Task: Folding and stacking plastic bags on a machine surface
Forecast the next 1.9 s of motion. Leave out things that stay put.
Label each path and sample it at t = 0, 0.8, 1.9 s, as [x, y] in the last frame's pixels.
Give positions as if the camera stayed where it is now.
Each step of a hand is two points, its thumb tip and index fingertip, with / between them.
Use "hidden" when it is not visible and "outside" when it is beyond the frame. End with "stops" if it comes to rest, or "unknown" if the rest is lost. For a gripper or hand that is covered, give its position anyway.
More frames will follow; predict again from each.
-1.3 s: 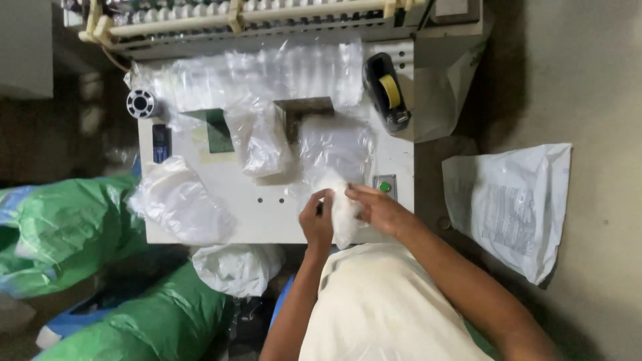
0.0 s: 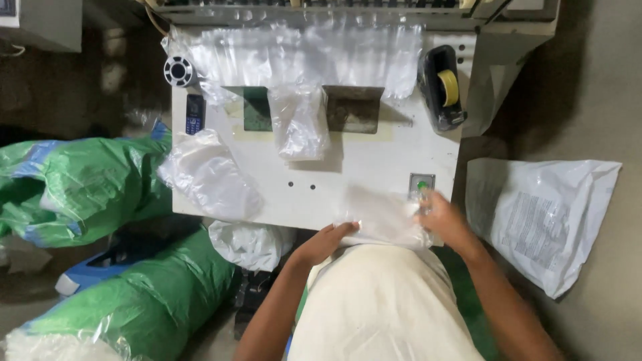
bunch of translucent plastic bags: [385, 218] [376, 190] [353, 178]
left hand: [358, 224]/[356, 227] [365, 182]/[363, 186] [345, 193]/[333, 172]
right hand: [412, 221]/[421, 192] [376, 198]/[384, 188] [347, 188]/[346, 179]

